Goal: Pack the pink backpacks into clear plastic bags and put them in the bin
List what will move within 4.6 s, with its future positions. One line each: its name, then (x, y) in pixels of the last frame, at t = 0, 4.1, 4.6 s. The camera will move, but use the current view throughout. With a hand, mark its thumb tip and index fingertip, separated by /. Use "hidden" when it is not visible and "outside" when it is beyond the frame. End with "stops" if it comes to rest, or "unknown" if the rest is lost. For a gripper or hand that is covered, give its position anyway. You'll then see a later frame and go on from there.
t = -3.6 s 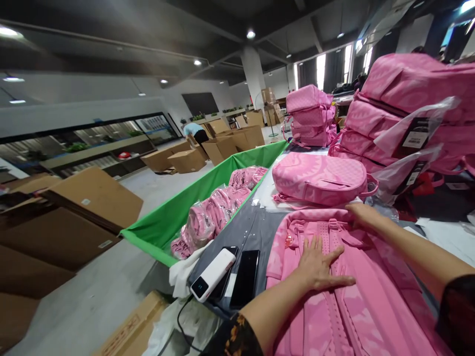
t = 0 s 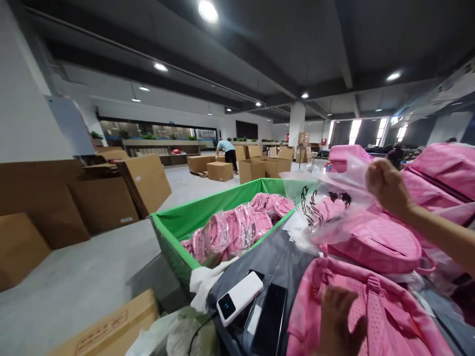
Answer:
pink backpack: (360, 316) outside outside
clear plastic bag: (334, 203) outside outside
left hand: (362, 313)/(355, 291) outside outside
right hand: (366, 169)/(368, 177) outside outside

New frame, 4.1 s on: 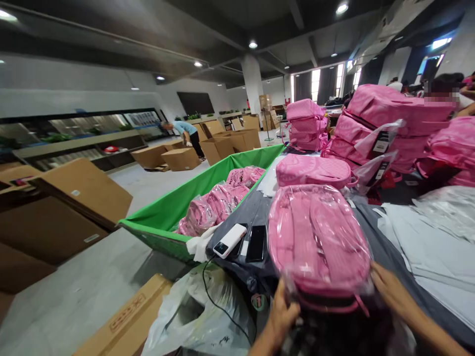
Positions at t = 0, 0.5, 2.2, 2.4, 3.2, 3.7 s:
pink backpack: (318, 242) (303, 239) stops
clear plastic bag: (319, 252) (309, 258) (306, 262) stops
left hand: (297, 282)/(289, 271) (316, 322)/(313, 318) (332, 325)/(320, 304) (333, 317)/(319, 301) outside/(365, 355) outside/(358, 355)
right hand: (361, 262)/(355, 266) (365, 323)/(374, 306) (403, 345)/(388, 334) outside/(383, 338) outside/(361, 343) outside/(381, 338)

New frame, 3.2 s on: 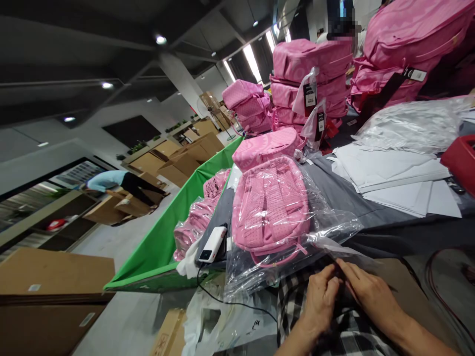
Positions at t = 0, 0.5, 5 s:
pink backpack: (271, 210) (271, 210) (287, 213)
clear plastic bag: (281, 227) (281, 226) (295, 222)
left hand: (331, 274)/(338, 268) (334, 274)/(334, 270) (232, 279)/(245, 282)
right hand: (352, 280)/(332, 261) (357, 267)/(347, 250) (364, 205)/(365, 209)

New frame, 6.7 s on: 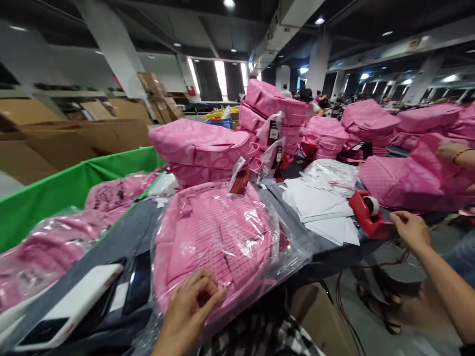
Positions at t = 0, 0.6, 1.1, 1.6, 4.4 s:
left hand: (225, 288)/(214, 303) (228, 289)/(213, 305) (226, 289)/(216, 303) (227, 290)/(217, 300) (178, 315)/(170, 324)
right hand: (388, 213)/(391, 219) (390, 216)/(393, 223) (336, 231)/(346, 245) (250, 258)/(249, 253) (222, 323)/(242, 310)

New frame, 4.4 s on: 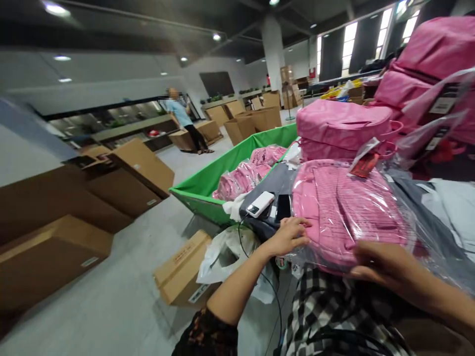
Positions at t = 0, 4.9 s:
pink backpack: (349, 213) (254, 159)
clear plastic bag: (355, 218) (254, 159)
right hand: (358, 268)/(373, 274) (304, 175)/(301, 178)

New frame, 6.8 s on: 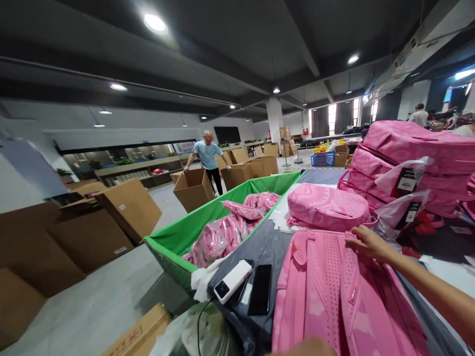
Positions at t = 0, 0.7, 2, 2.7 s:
pink backpack: (341, 297) (337, 306) (346, 317) (345, 321)
left hand: (339, 332)/(334, 343) (318, 244)/(318, 237) (344, 270)/(327, 248) (323, 251)/(328, 247)
right hand: (344, 238)/(352, 240) (350, 259)/(345, 246) (351, 243)/(347, 237) (332, 311)/(322, 294)

